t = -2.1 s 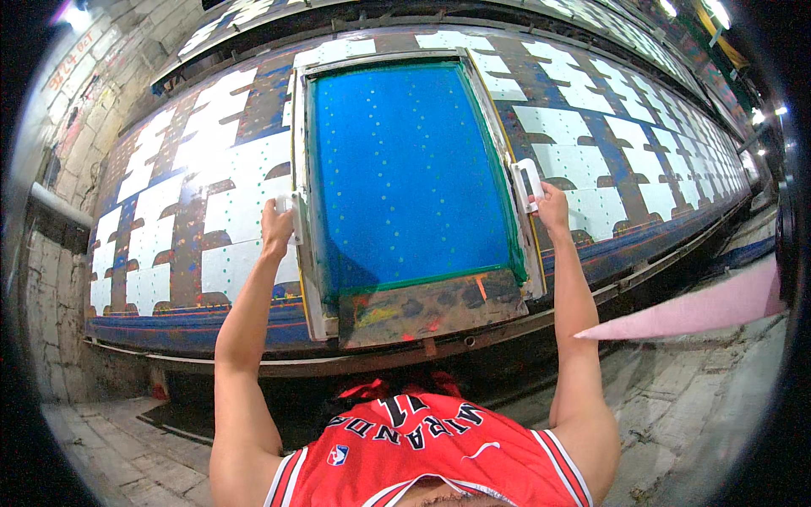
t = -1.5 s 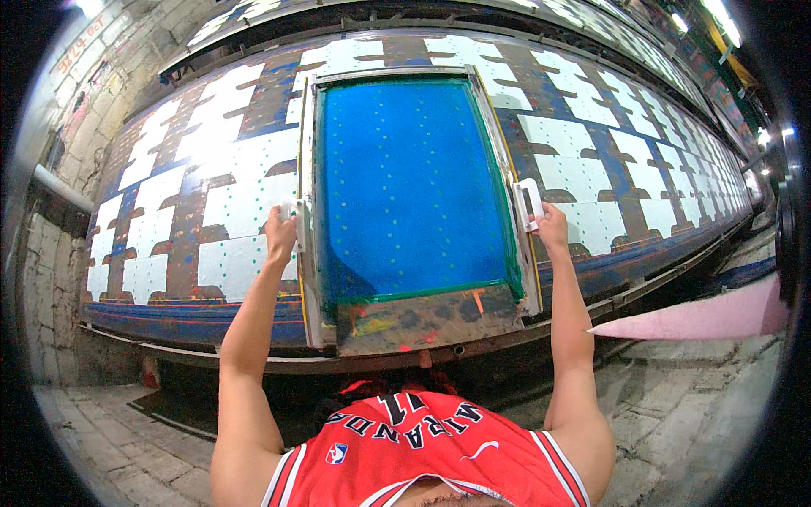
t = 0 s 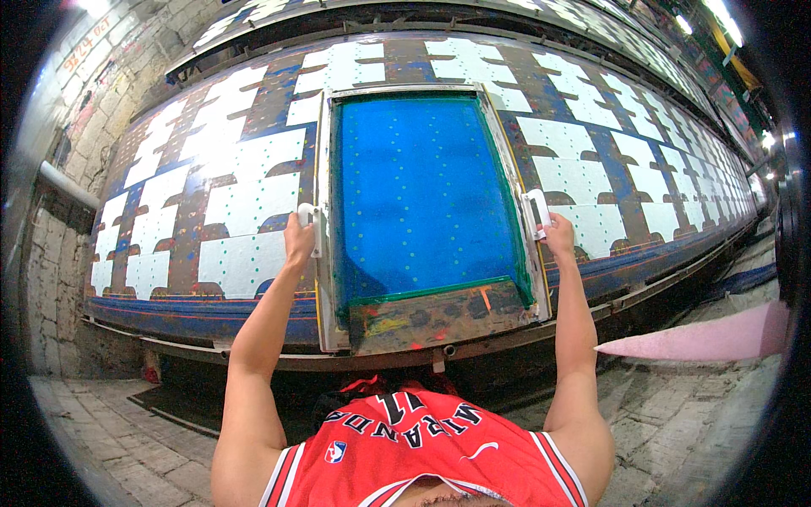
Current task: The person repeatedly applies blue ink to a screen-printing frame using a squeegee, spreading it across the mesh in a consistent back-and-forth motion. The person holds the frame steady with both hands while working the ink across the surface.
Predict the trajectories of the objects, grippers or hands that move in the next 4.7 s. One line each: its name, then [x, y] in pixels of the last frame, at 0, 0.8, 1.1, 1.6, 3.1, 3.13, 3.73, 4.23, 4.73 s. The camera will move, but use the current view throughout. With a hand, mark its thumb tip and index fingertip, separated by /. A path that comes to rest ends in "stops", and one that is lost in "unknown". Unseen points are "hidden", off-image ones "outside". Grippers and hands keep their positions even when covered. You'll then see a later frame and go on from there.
paint-stained wooden squeegee: [438, 318] [436, 321] [439, 318] [441, 312] [442, 299] [443, 302] [442, 305] [428, 191] [422, 117]
right hand: [545, 226]/[543, 214] [471, 335]/[466, 308] [478, 344]/[454, 321] [471, 331]/[458, 314] [459, 309]/[458, 303] [461, 312]/[460, 305] [458, 312]/[457, 303] [443, 191]/[442, 187] [430, 116]/[429, 113]

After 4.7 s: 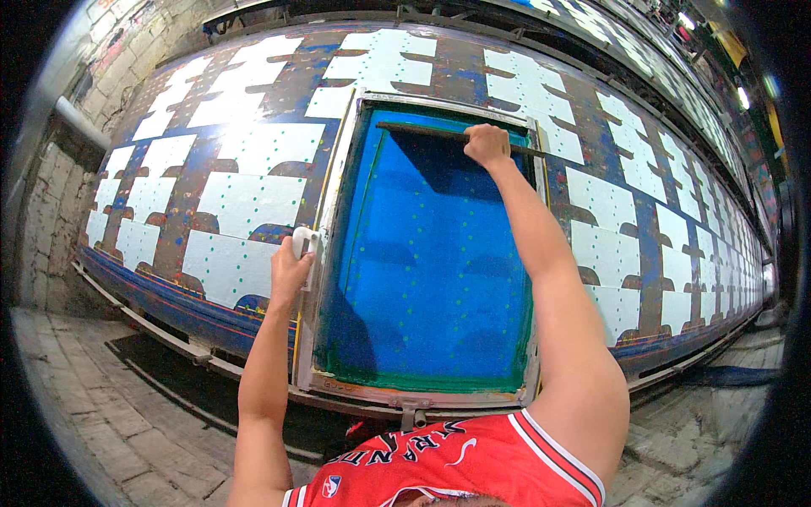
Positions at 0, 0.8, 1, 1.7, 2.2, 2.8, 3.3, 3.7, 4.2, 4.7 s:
screen-printing frame with blue mesh: [432, 243] [432, 243] [435, 243] [438, 248] [444, 245] [444, 254] [442, 250] [449, 254] [569, 271] [641, 306]
paint-stained wooden squeegee: [461, 138] [457, 136] [458, 177] [431, 363] [427, 378] [419, 377] [418, 376] [421, 384] [532, 404] [604, 413]
left hand: [312, 253]/[299, 248] [311, 253]/[298, 251] [312, 251]/[298, 248] [314, 241]/[301, 234] [309, 238]/[299, 231] [300, 236]/[290, 233] [300, 235]/[289, 229] [293, 223]/[285, 215] [399, 238]/[388, 234] [536, 279]/[523, 273]
right hand: [471, 144]/[471, 140] [472, 143]/[471, 138] [475, 185]/[473, 181] [447, 383]/[448, 374] [442, 410]/[439, 392] [555, 309]/[567, 293] [549, 300]/[549, 291] [559, 297]/[555, 290] [645, 315]/[641, 304] [685, 338]/[683, 326]

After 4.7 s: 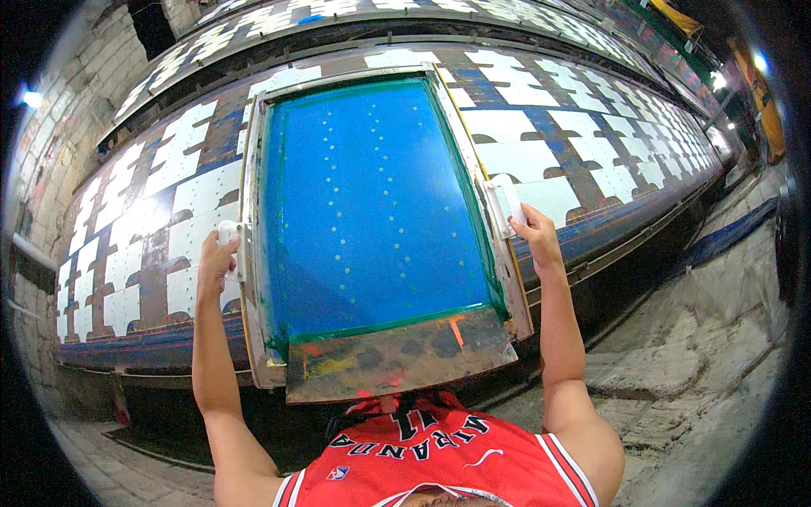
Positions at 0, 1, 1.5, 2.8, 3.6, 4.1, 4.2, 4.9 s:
screen-printing frame with blue mesh: [373, 213] [387, 197] [481, 167] [512, 173] stops
paint-stained wooden squeegee: [399, 357] [403, 328] [514, 272] [547, 269] [551, 266] stops
left hand: [237, 238]/[232, 239] [260, 209]/[256, 210] [363, 182]/[354, 179] [411, 200]/[408, 203] [425, 197]/[418, 199] [429, 195]/[421, 198] [429, 195]/[421, 197] [441, 195]/[428, 192]
right hand: [511, 221]/[508, 209] [512, 209]/[509, 201] [573, 173]/[566, 169] [586, 184]/[581, 182] [588, 186]/[584, 181] [589, 186]/[585, 181] [589, 186]/[585, 182] [589, 271]/[578, 248]

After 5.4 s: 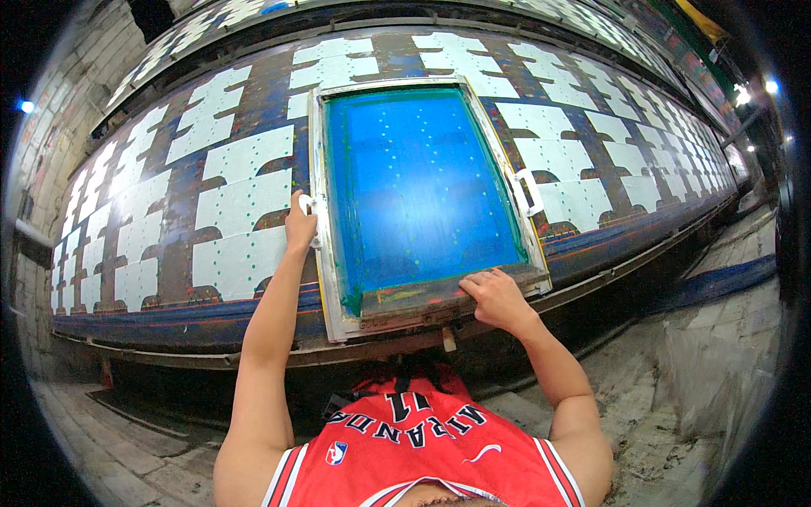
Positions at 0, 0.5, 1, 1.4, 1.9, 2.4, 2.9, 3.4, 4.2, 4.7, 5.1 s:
paint-stained wooden squeegee: [451, 293] [447, 286] [441, 293] [448, 286] [448, 299] [419, 179] [404, 105] [396, 92] [444, 263] [445, 306] [440, 311]
right hand: [478, 301]/[467, 287] [467, 292]/[465, 282] [461, 300]/[459, 288] [469, 291]/[465, 284] [464, 298]/[460, 289] [432, 173]/[431, 172] [413, 102]/[412, 100] [412, 88]/[412, 86] [461, 261]/[459, 257] [471, 321]/[458, 298] [537, 214]/[539, 202]

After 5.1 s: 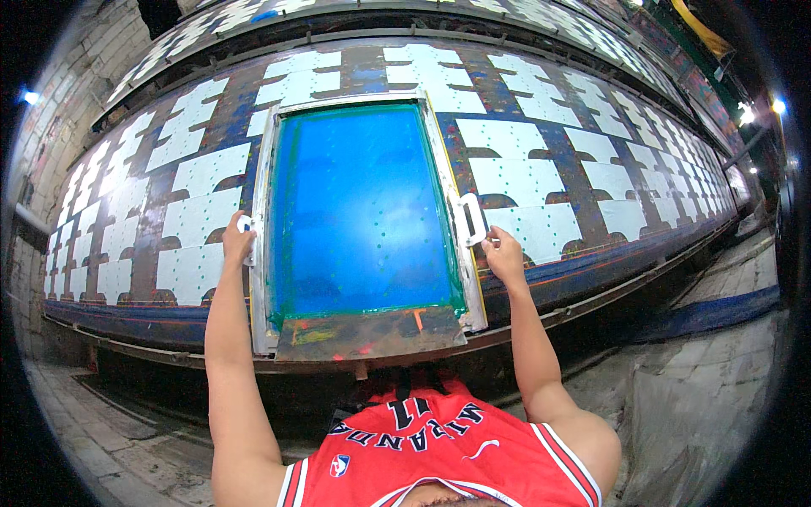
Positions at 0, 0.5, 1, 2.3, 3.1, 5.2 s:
screen-printing frame with blue mesh: [361, 213] [363, 212] [364, 209] [556, 201] [541, 190] [612, 198]
paint-stained wooden squeegee: [370, 336] [369, 337] [367, 337] [550, 323] [545, 305] [621, 277]
left hand: [253, 235]/[244, 213] [251, 235]/[239, 216] [244, 224]/[234, 217] [431, 194]/[421, 187] [414, 188]/[401, 183] [559, 207]/[549, 200]
right hand: [483, 242]/[489, 228] [478, 236]/[475, 232] [481, 231]/[479, 230] [622, 236]/[622, 230] [611, 214]/[610, 210] [651, 216]/[652, 213]

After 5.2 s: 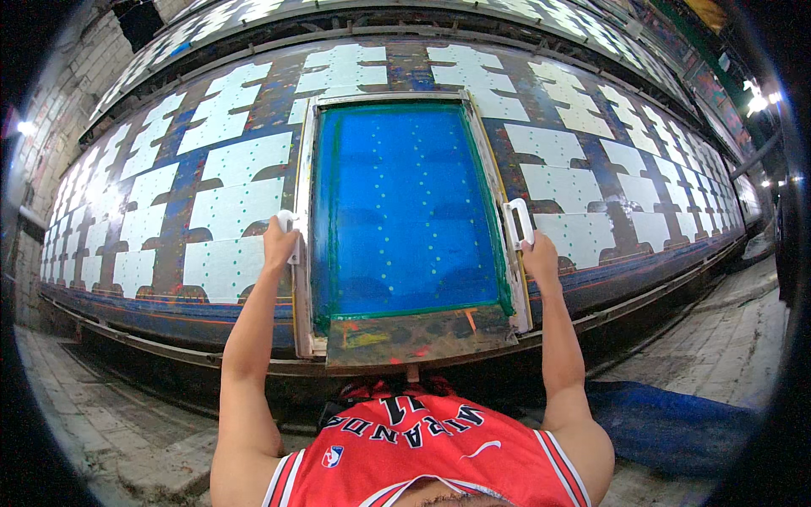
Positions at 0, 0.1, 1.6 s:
paint-stained wooden squeegee: [421, 336] [421, 336] [415, 316]
left hand: [295, 231]/[282, 222] [298, 232]/[283, 223] [301, 215]/[294, 203]
right hand: [523, 242]/[530, 235] [518, 244]/[528, 235] [417, 329]/[417, 318]

